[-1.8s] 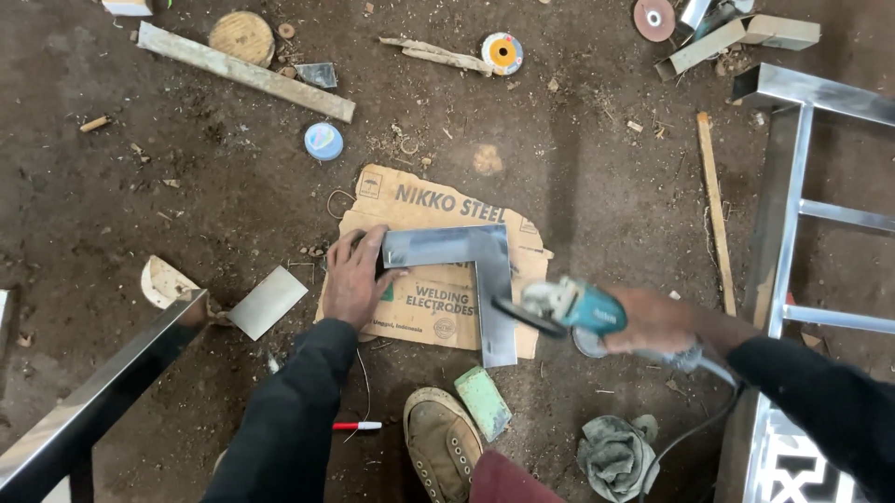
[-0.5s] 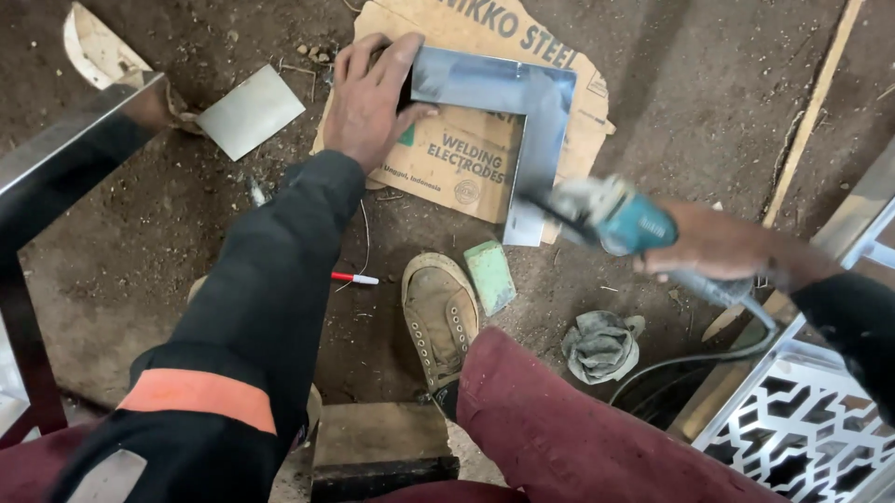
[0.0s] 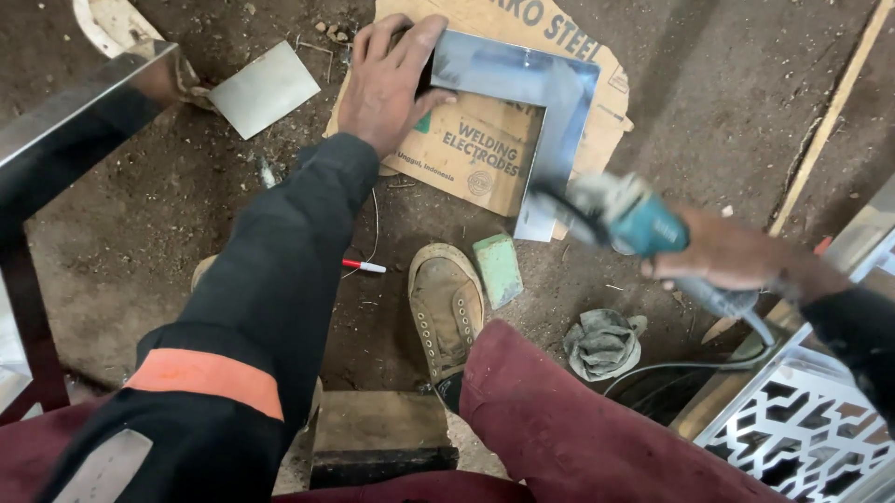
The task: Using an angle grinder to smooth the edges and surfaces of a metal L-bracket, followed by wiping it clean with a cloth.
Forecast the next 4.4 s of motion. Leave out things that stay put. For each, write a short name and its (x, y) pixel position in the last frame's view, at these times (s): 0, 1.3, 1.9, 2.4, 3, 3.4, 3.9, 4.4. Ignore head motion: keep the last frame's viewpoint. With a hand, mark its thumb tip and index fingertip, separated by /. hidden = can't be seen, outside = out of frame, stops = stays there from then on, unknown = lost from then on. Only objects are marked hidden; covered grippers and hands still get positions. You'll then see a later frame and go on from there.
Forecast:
teal angle grinder: (640, 226) (649, 181) (658, 143) (639, 233) (646, 248) (687, 119) (647, 219) (669, 142)
metal L-bracket: (551, 84) (538, 81) (525, 79) (547, 76) stops
right hand: (648, 269)/(635, 236) (645, 216)/(644, 199) (652, 179)/(647, 158) (641, 269)/(622, 244) (650, 286)/(636, 249) (674, 179)/(682, 134) (655, 271)/(649, 195) (669, 204)/(714, 132)

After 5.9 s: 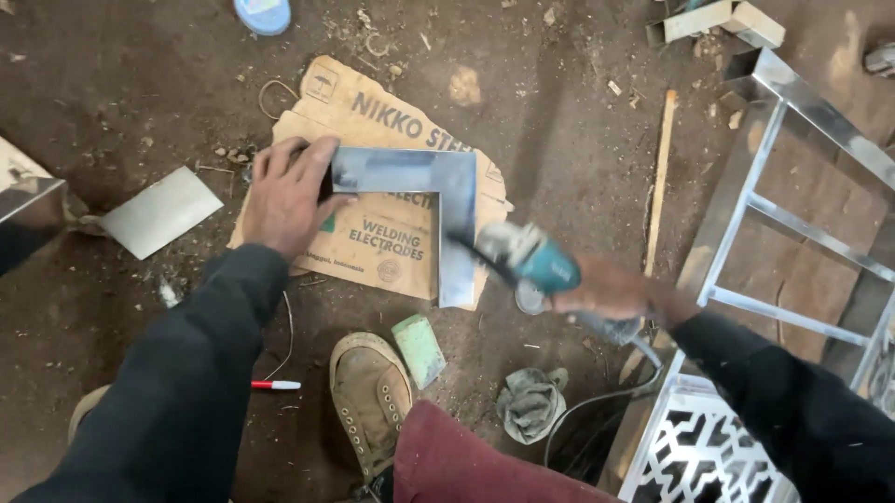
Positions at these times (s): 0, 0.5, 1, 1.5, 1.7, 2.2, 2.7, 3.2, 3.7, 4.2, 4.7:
teal angle grinder: (538, 263) (548, 201) (537, 281) (535, 246) (531, 289) (539, 261) (554, 240) (553, 297) (549, 248) (535, 255) (528, 203)
left hand: (348, 198)/(334, 139) (350, 199)/(334, 143) (361, 198)/(333, 141) stops
right hand: (537, 317)/(538, 291) (543, 247)/(554, 220) (546, 316)/(529, 288) (539, 285)/(528, 264) (542, 325)/(529, 306) (542, 299)/(530, 274) (557, 286)/(547, 257) (561, 339)/(548, 288) (552, 288)/(546, 262) (537, 297)/(529, 269) (520, 241)/(519, 227)

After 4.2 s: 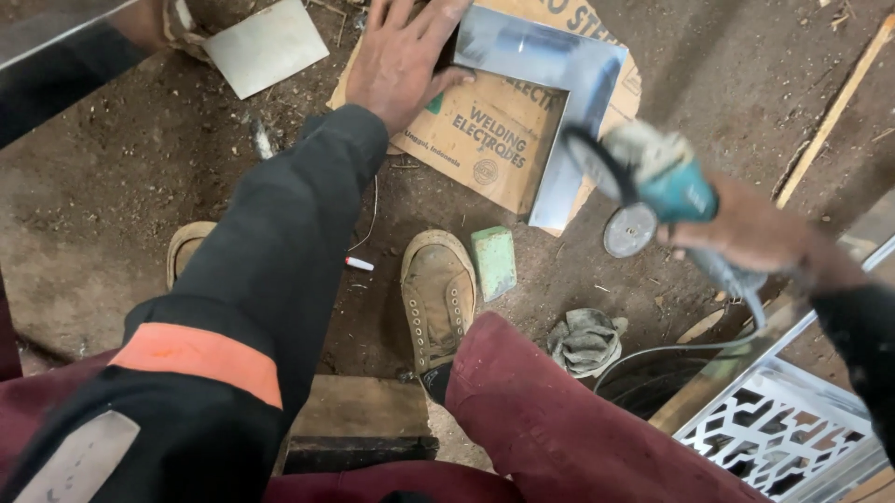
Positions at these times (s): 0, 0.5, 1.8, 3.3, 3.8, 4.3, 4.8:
teal angle grinder: (671, 187) (690, 118) (683, 103) (693, 131) (685, 138) (688, 137) (655, 121)
metal L-bracket: (575, 66) (564, 61) (551, 61) (569, 61) (572, 59) (574, 62) (541, 58)
right hand: (660, 236)/(653, 203) (665, 165)/(662, 149) (686, 165)/(744, 101) (670, 180)/(683, 149) (666, 170)/(661, 170) (663, 170)/(662, 165) (636, 170)/(641, 157)

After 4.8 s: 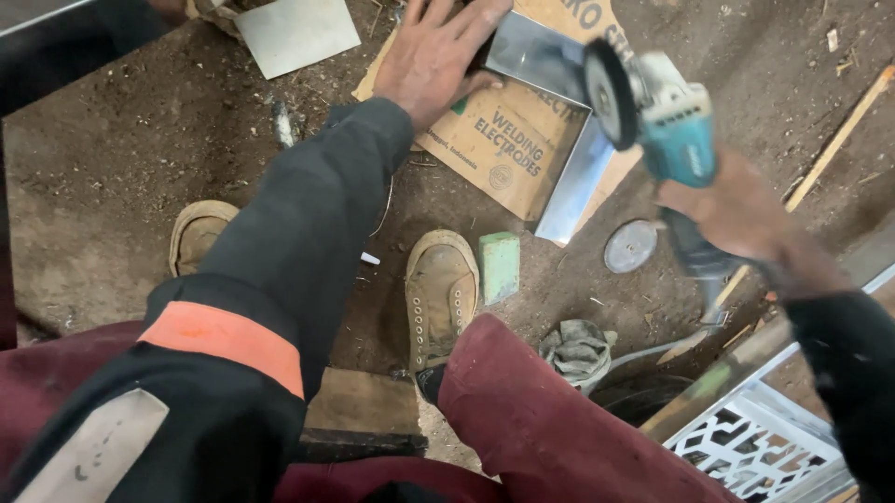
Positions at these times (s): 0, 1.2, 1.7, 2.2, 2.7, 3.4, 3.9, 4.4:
teal angle grinder: (677, 145) (641, 95) (696, 134) (683, 116) (715, 128) (722, 139) (698, 190) (686, 166)
metal L-bracket: (571, 73) (517, 51) (576, 77) (562, 66) (594, 78) (601, 79) hidden hidden
right hand: (654, 190)/(659, 179) (642, 152)/(706, 96) (702, 195)/(760, 137) (681, 173)/(748, 125) (709, 192)/(773, 143) (701, 198)/(751, 139) (686, 224)/(682, 213) (673, 192)/(657, 194)

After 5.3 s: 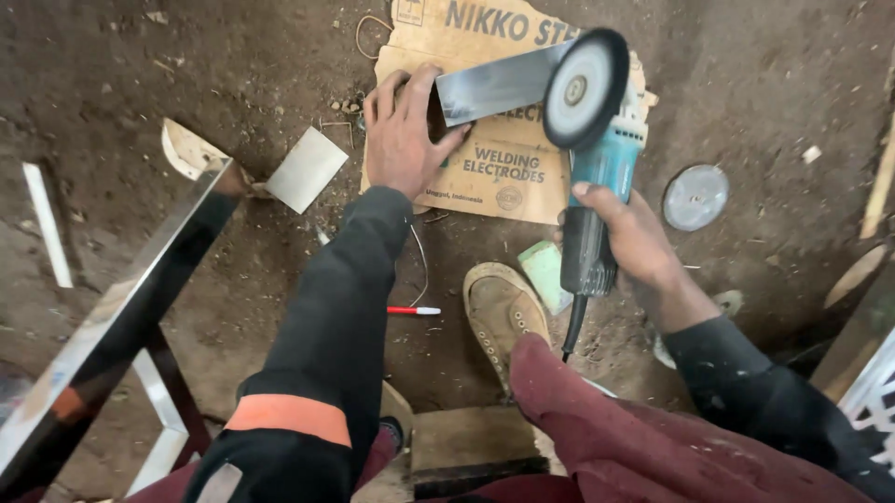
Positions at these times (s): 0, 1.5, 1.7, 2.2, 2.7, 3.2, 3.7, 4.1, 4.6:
teal angle grinder: (604, 159) (704, 122) (666, 139) (667, 131) (677, 150) (690, 121) (699, 107) (691, 179) (743, 113)
metal L-bracket: (529, 78) (567, 82) (558, 83) (556, 85) (558, 85) (550, 84) (548, 82) (550, 84) (547, 69)
right hand: (577, 187)/(572, 196) (667, 155)/(676, 140) (640, 169)/(638, 157) (639, 172)/(653, 148) (690, 207)/(716, 130) (720, 182)/(751, 88) (692, 165)/(704, 142) (695, 223)/(698, 215) (746, 166)/(740, 148)

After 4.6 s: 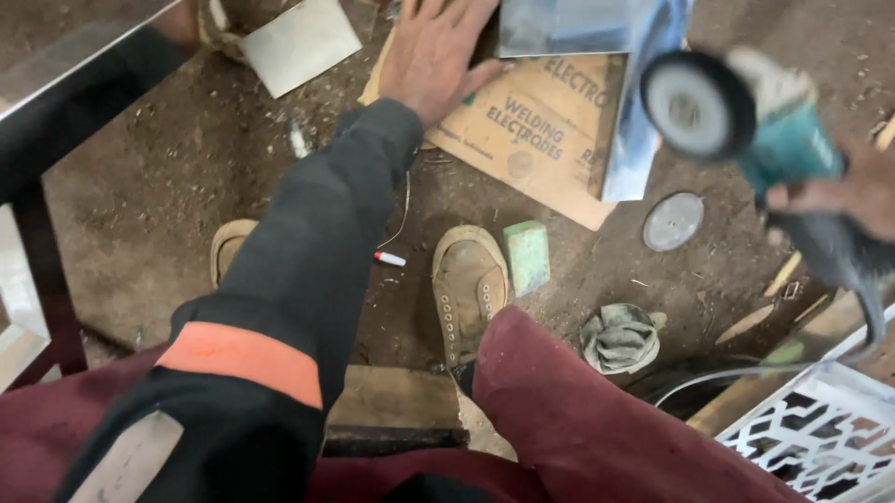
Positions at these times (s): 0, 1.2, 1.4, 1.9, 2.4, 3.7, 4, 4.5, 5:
teal angle grinder: (783, 148) (768, 168) (745, 221) (799, 110) (754, 195) (693, 127) (759, 89) (777, 89) (761, 97)
metal L-bracket: (632, 25) (635, 40) (632, 37) (637, 40) (634, 41) (580, 27) (635, 34) (632, 39) (629, 38)
right hand: (768, 199)/(761, 181) (755, 226)/(747, 194) (739, 266)/(743, 257) (776, 170)/(779, 139) (748, 244)/(739, 224) (669, 161)/(660, 144) (726, 156)/(797, 93) (759, 153)/(853, 83) (757, 160)/(834, 109)

